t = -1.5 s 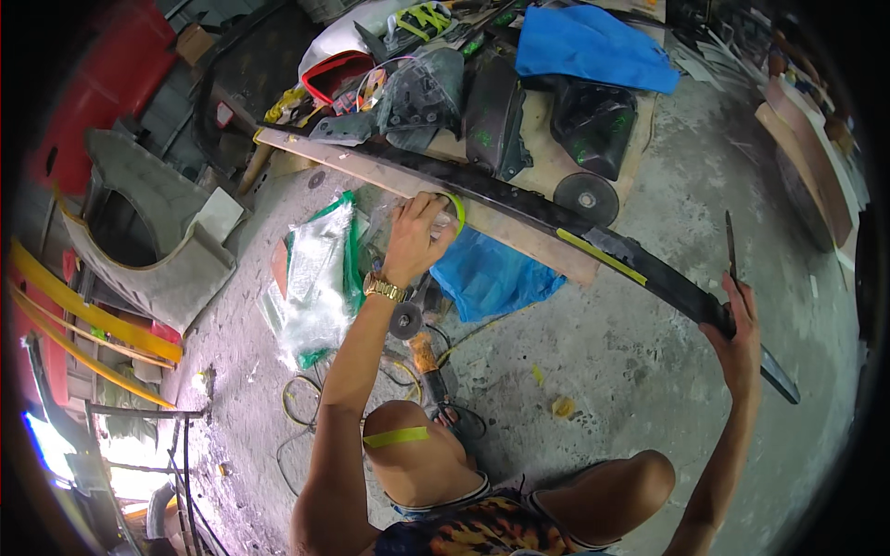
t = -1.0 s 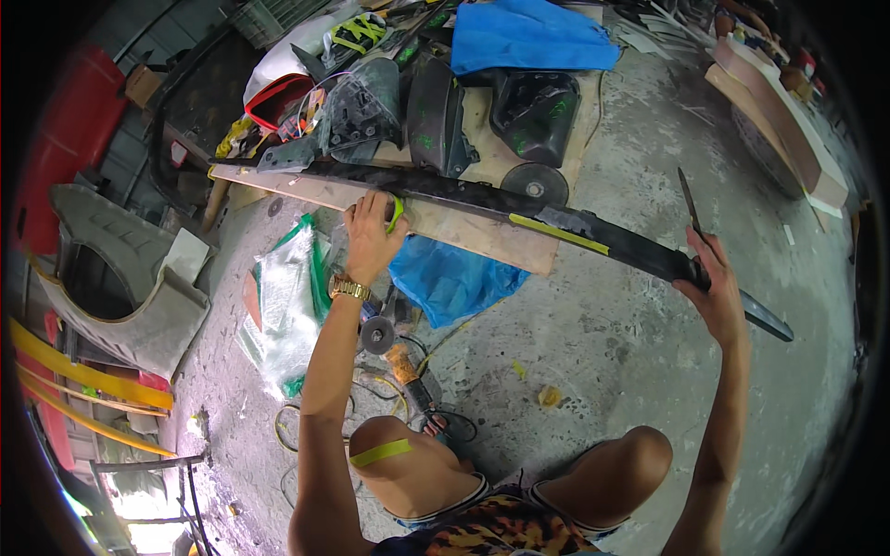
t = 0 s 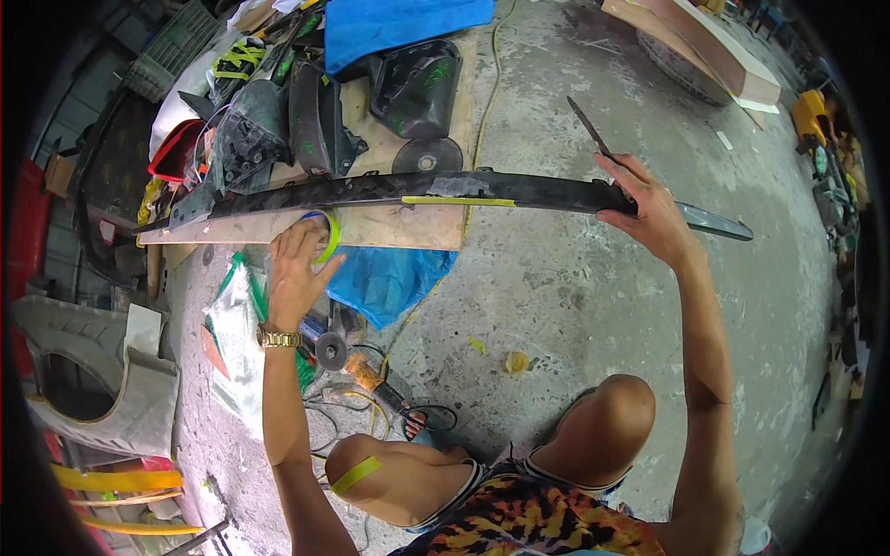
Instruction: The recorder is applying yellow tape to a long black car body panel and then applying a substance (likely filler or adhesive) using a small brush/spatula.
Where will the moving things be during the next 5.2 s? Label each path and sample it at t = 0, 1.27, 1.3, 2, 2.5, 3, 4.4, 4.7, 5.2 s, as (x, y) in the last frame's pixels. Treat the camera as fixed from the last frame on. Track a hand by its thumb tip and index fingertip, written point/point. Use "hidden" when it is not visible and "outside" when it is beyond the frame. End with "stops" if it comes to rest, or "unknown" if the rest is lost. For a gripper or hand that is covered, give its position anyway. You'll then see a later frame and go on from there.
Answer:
yellow tape roll: (318, 236) (329, 237) (331, 237) (324, 243) (350, 255) (350, 257) (356, 258) (365, 309) (403, 349)
long black car body panel: (406, 189) (411, 185) (412, 185) (409, 188) (409, 184) (409, 183) (421, 174) stops
thin metal spatula: (597, 138) (620, 129) (621, 128) (564, 114) (536, 118) (524, 129) (636, 165) (627, 168) (629, 166)
left hand: (338, 258)/(326, 234) (415, 211)/(392, 169) (419, 210)/(393, 168) (411, 204)/(376, 155) (393, 203)/(371, 161) (392, 206)/(365, 154) (400, 204)/(379, 185) (405, 259)/(381, 237) (444, 343)/(431, 324)
right hand: (603, 217)/(598, 154) (621, 199)/(616, 152) (627, 193)/(623, 149) (594, 126)/(580, 111) (565, 124)/(557, 118) (546, 127)/(539, 127) (563, 197)/(566, 167) (558, 202)/(560, 172) (552, 202)/(558, 172)

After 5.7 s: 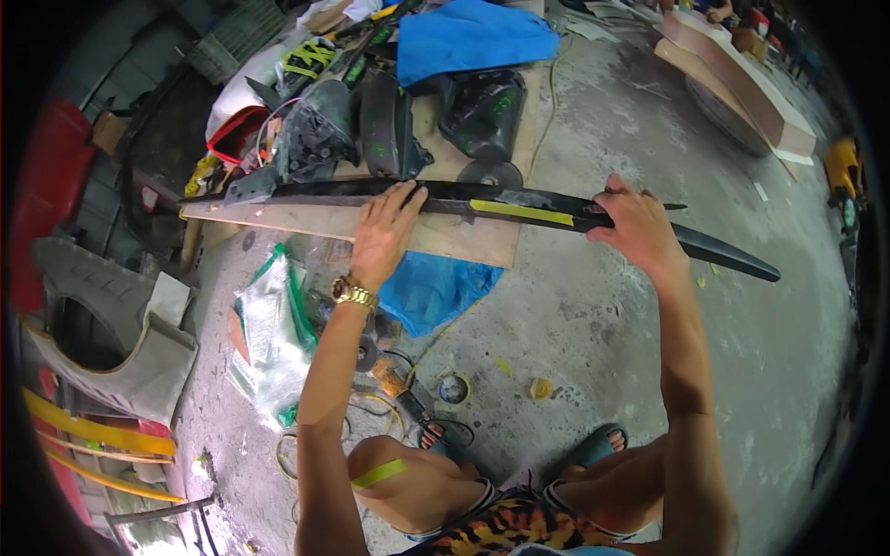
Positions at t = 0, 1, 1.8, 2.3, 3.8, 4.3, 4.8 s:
thin metal spatula: (662, 207) hidden (577, 170) (551, 172) (554, 179) (543, 176) (554, 176)
left hand: (411, 217)/(422, 189) (451, 203)/(445, 173) (457, 198)/(453, 171) stops
right hand: (595, 239)/(601, 209) (635, 170)/(622, 171) (575, 156)/(569, 166) (546, 161)/(543, 169) (551, 166)/(545, 175) (540, 167)/(537, 175) (554, 163)/(547, 170)

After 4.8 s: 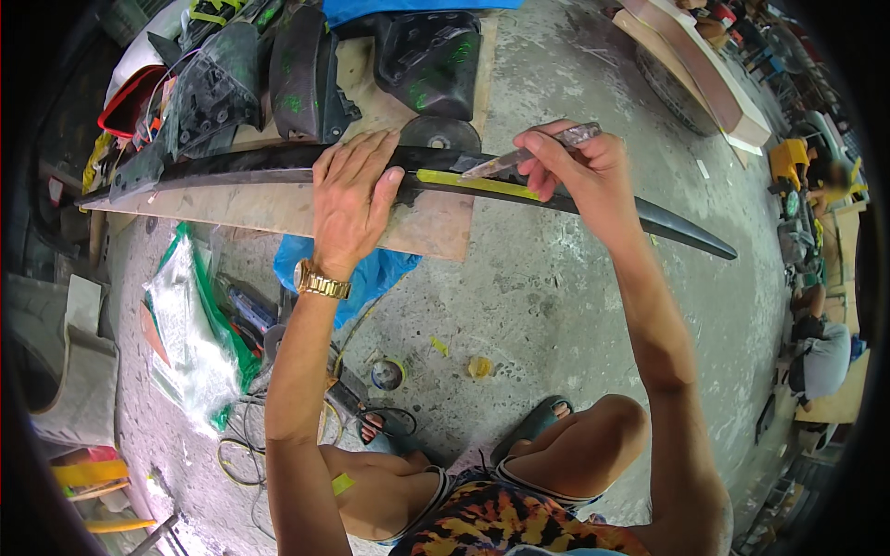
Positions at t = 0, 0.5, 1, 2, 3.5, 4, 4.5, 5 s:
thin metal spatula: (528, 153) (529, 164) (520, 164) (543, 159) (574, 162) (588, 177) stops
right hand: (532, 137)/(517, 144) (526, 156)/(512, 156) (515, 155)/(507, 160) (545, 148)/(529, 154) (584, 141)/(566, 154) (597, 162)/(580, 168) (598, 169)/(583, 173) (594, 171)/(578, 173)

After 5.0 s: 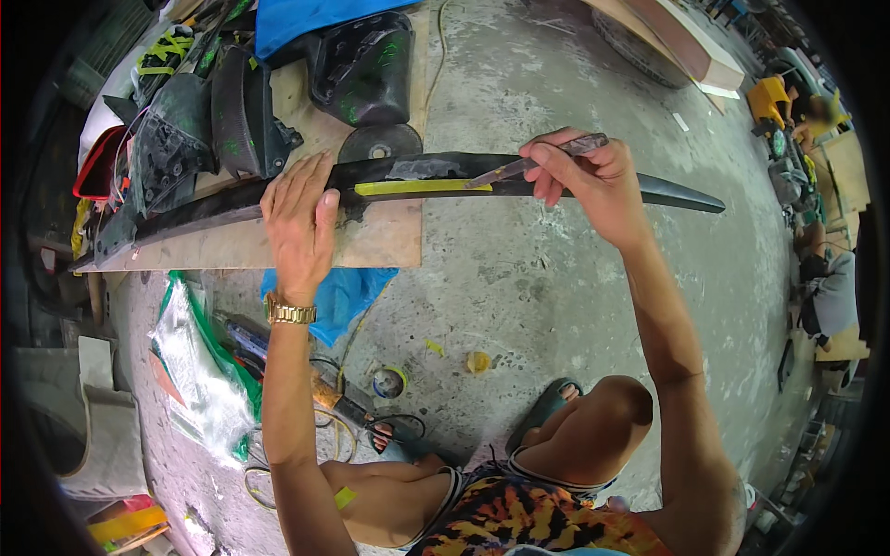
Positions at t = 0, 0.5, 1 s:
thin metal spatula: (537, 161) (544, 157) (529, 143)
right hand: (540, 148)/(525, 154) (546, 143)/(531, 149) (542, 117)/(527, 133)

